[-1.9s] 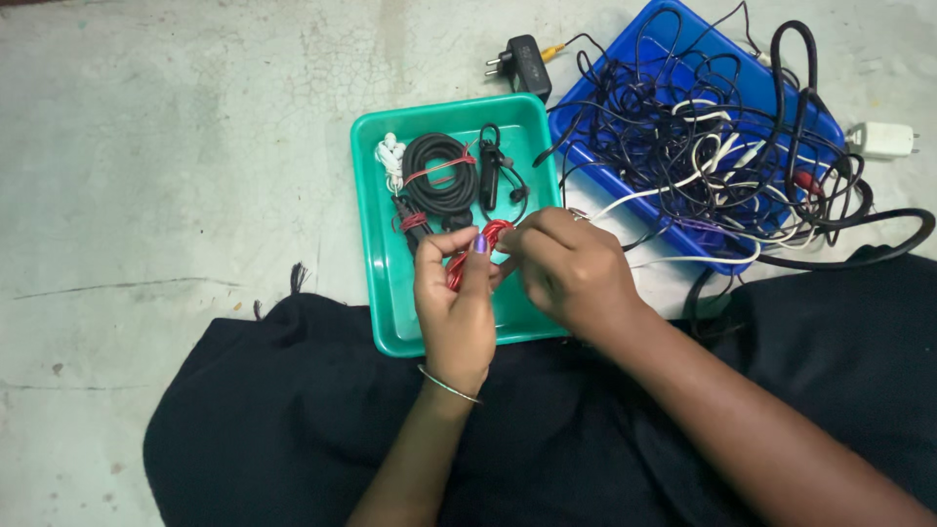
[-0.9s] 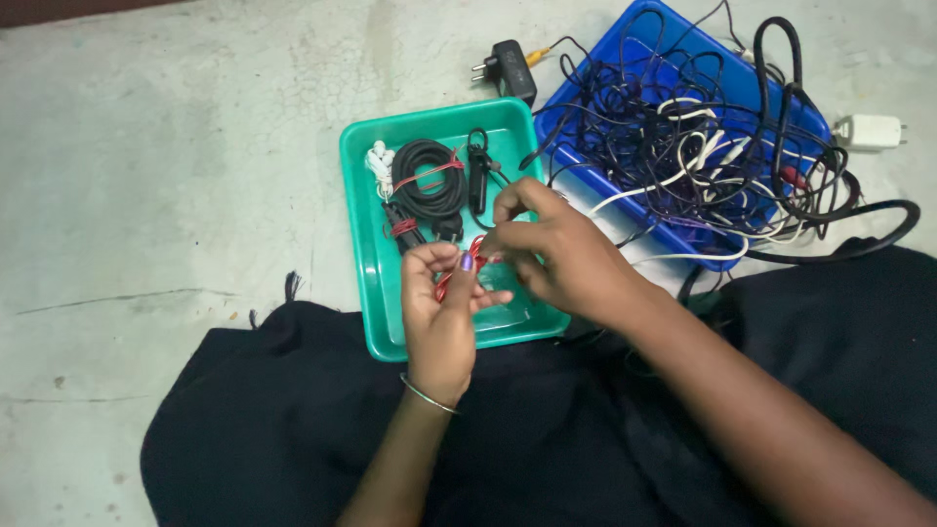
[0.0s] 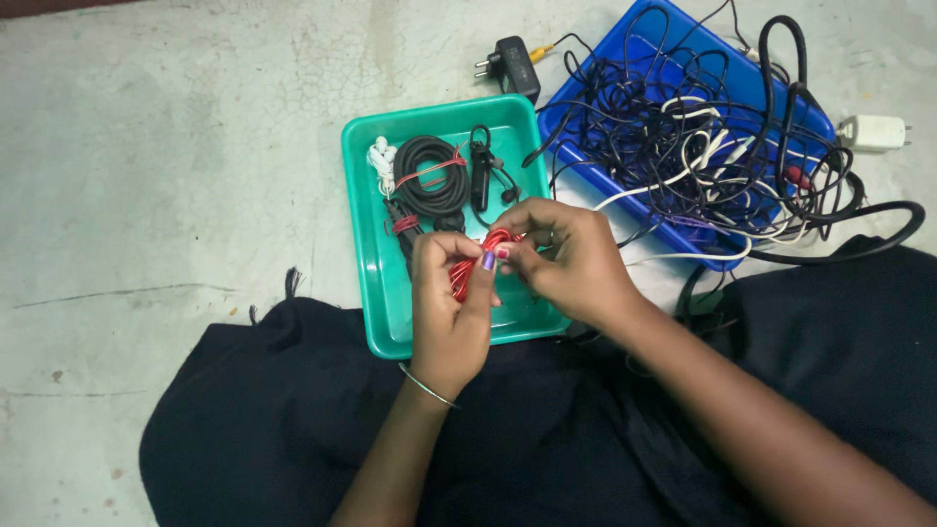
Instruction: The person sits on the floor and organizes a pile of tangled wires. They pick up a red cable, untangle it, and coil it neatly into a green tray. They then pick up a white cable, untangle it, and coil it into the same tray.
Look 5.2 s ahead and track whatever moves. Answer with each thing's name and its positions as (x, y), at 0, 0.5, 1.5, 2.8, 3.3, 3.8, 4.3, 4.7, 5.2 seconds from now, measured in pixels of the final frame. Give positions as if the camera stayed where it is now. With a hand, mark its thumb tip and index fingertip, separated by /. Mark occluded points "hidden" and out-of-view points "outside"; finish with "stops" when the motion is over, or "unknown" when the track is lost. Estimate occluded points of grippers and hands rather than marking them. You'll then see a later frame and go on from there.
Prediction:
bright red coiled cable: (477, 259) (470, 252) (466, 244) (474, 236) (491, 237) (491, 234) (487, 235) (504, 250) (492, 233)
left hand: (490, 261)/(474, 250) (477, 248)/(482, 237) (473, 248)/(486, 233) (480, 238)/(490, 211) (496, 248)/(495, 203) (489, 251)/(477, 198) (484, 252)/(490, 206) (496, 264)/(515, 220) (491, 245)/(498, 213)
right hand: (504, 250)/(496, 235) (507, 239)/(499, 231) (510, 247)/(494, 237) (501, 239)/(507, 223) (513, 225)/(525, 220) (519, 235)/(514, 226) (512, 238)/(507, 229) (528, 249)/(511, 226) (515, 233)/(522, 204)

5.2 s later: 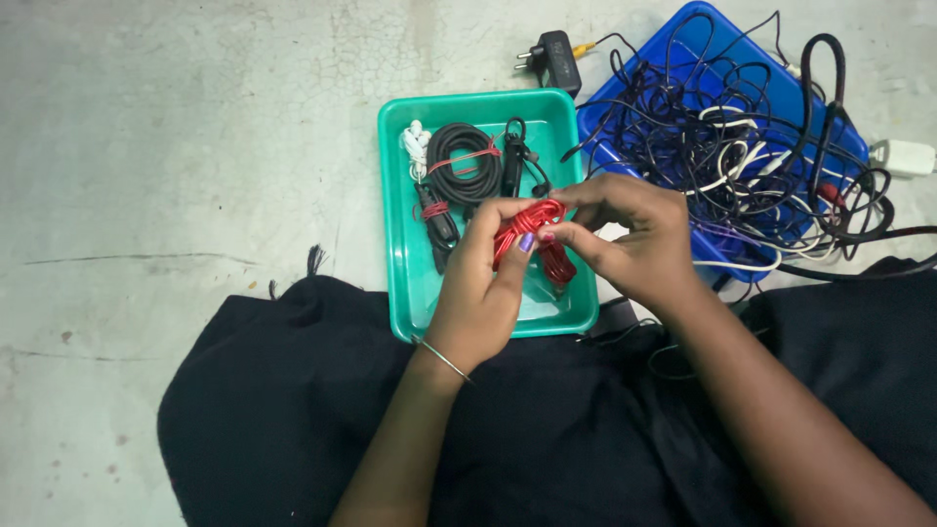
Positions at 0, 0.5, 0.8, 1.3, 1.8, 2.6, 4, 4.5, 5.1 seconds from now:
bright red coiled cable: (526, 227) (528, 230) (523, 221) (530, 239) (553, 248) (562, 251) (495, 231) (510, 244) (507, 238)
left hand: (525, 239)/(535, 206) (528, 247)/(539, 215) (517, 234)/(532, 210) (547, 249)/(555, 222) (544, 239)/(566, 277) (562, 265)/(579, 251) (496, 217)/(496, 212) (509, 229)/(505, 226) (483, 222)/(499, 214)
right hand: (548, 228)/(558, 199) (548, 234)/(561, 212) (558, 208)/(547, 191) (576, 185)/(572, 206) (593, 163)/(582, 189) (586, 157)/(573, 182) (522, 239)/(520, 239) (529, 240)/(528, 237) (534, 234)/(530, 221)

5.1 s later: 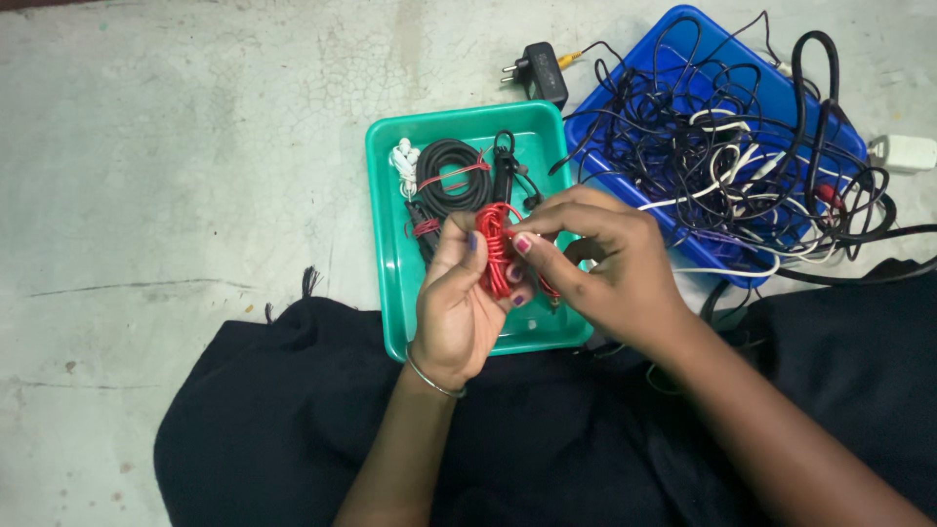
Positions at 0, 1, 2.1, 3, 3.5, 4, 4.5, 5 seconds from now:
bright red coiled cable: (496, 249) (505, 244) (525, 245) (553, 258) (555, 278) (484, 265) (492, 268) (498, 272)
dark red coiled cable: (549, 287) (549, 287) (549, 287) (549, 287) (549, 287) (549, 287) (518, 269) (513, 278)
left hand: (472, 234)/(488, 225) (514, 251)/(482, 217) (511, 243)/(513, 231) (539, 240)/(562, 263) (546, 270)/(561, 283) (488, 270)/(474, 264) (491, 270)/(475, 265) (498, 283)/(487, 281)
right hand: (523, 244)/(518, 231) (531, 241)/(536, 251) (534, 243)/(519, 219) (566, 202)/(551, 222) (557, 197)/(558, 214) (538, 217)/(539, 194) (525, 290)/(520, 243) (514, 274)/(513, 248)

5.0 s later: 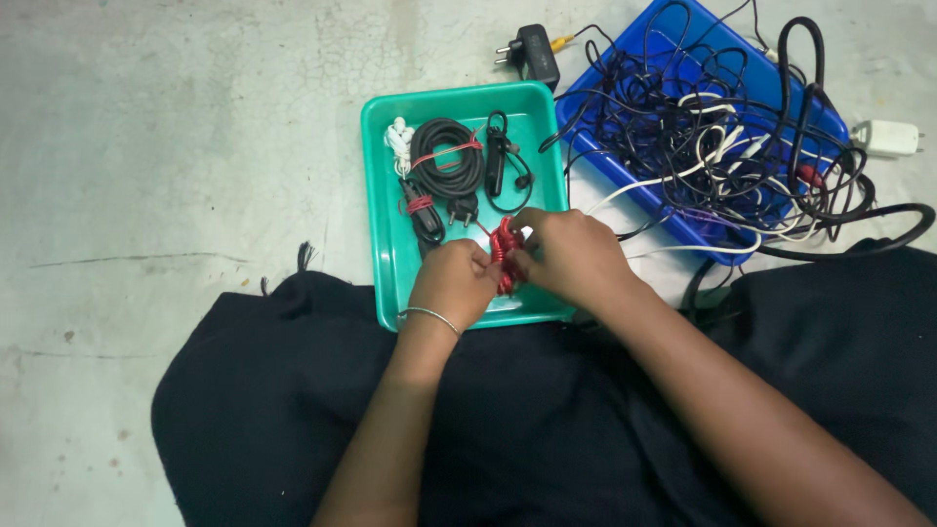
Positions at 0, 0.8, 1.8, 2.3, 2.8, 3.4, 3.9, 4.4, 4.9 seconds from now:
bright red coiled cable: (498, 255) hidden hidden (477, 283) stops
dark red coiled cable: (512, 259) hidden hidden hidden hidden hidden (501, 288) stops
white USB cable: (674, 176) (674, 176) (674, 176) (674, 176) (674, 176) (712, 198) (705, 188) (690, 179) (618, 197)
thin black cable: (559, 135) (559, 135) (583, 139) (527, 202) (582, 203) (572, 199) (616, 236) stops
left hand: (498, 266)/(487, 265) (472, 276)/(474, 223) (531, 235)/(533, 205) (531, 249)/(532, 189) (557, 248)/(547, 255) (508, 225)/(500, 230) (520, 240)/(505, 201) (648, 217)/(667, 197) (608, 194)/(601, 194)
right hand: (514, 257)/(514, 231) (542, 208)/(532, 181) (573, 156)/(578, 144) (528, 224)/(521, 212) (619, 178)/(630, 125) (767, 138)/(775, 136) (817, 155)/(834, 96) (764, 179)/(750, 125) (666, 222)/(639, 164)

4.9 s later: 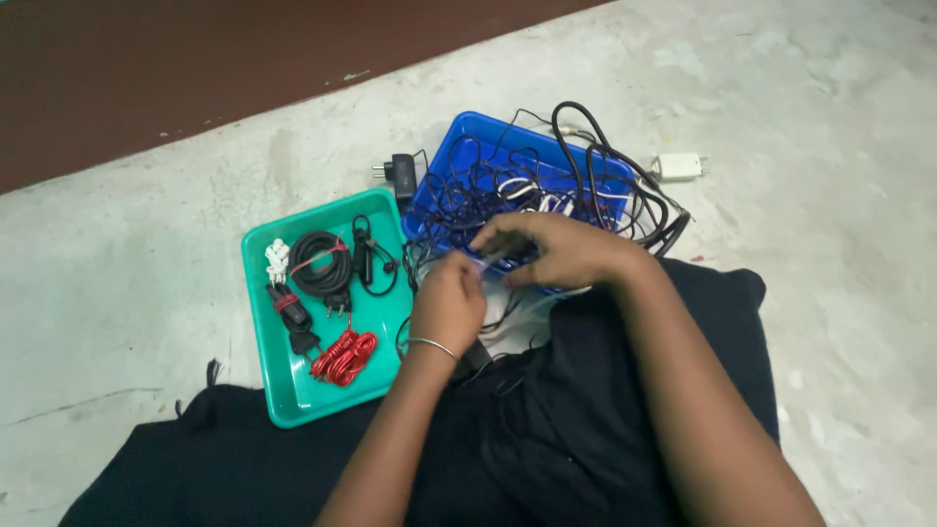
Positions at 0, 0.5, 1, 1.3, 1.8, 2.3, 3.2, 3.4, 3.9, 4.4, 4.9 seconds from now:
white USB cable: (485, 271) (168, 371) (160, 486) (274, 402) (345, 379) (328, 369) (404, 342) (381, 339) (356, 362) (392, 340) (444, 351)
left hand: (477, 270)/(472, 271) (28, 260)/(87, 271) outside (209, 321)/(235, 298) (314, 343)/(333, 302) (324, 342)/(282, 320) (392, 361)/(418, 345) (351, 345)/(381, 314) (345, 339)/(336, 306) (392, 346)/(393, 302) (446, 378)/(463, 339)
right hand: (507, 286)/(480, 246) (527, 253)/(525, 196) (475, 255)/(471, 225) (370, 436)/(343, 446) (400, 458)/(391, 434) (476, 516)/(456, 486) (441, 318)/(437, 326) (431, 337)/(422, 328) (402, 402)/(415, 399) (425, 341)/(428, 342) (451, 316)/(448, 309)

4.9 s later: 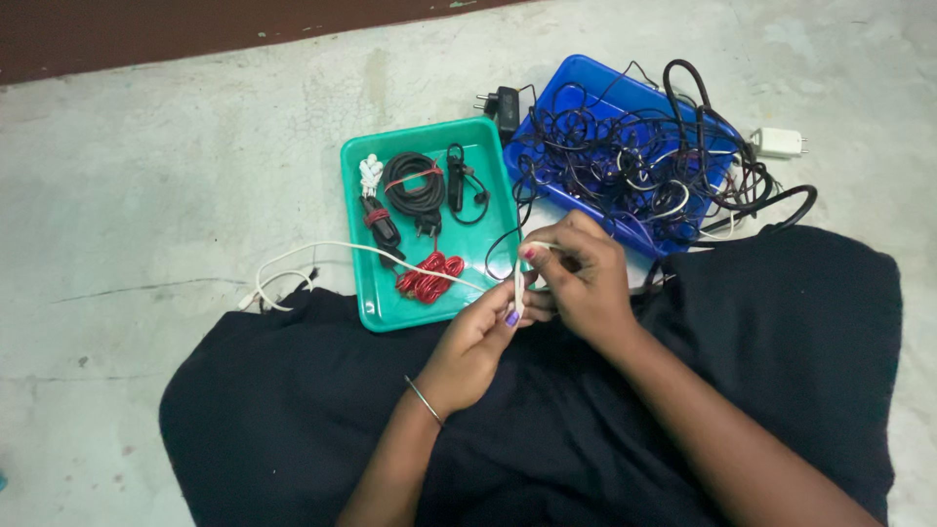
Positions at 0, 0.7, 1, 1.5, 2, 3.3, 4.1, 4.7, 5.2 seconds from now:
white USB cable: (518, 284) (496, 279) (459, 293) (453, 280) (495, 287) (493, 289) (442, 299) (502, 317) (486, 324)
left hand: (517, 310)/(537, 276) (498, 304)/(514, 288) (435, 283)/(451, 272) (458, 286)/(453, 271) (484, 301)/(493, 312) (478, 293)/(487, 310) (419, 275)/(440, 275) (488, 317)/(480, 318) (473, 300)/(489, 325)
right hand: (530, 251)/(528, 244) (523, 247)/(522, 242) (485, 292)/(475, 285) (476, 326)/(482, 322) (516, 264)/(521, 268) (507, 287)/(505, 277) (466, 310)/(455, 319) (498, 337)/(506, 322) (489, 314)/(488, 294)

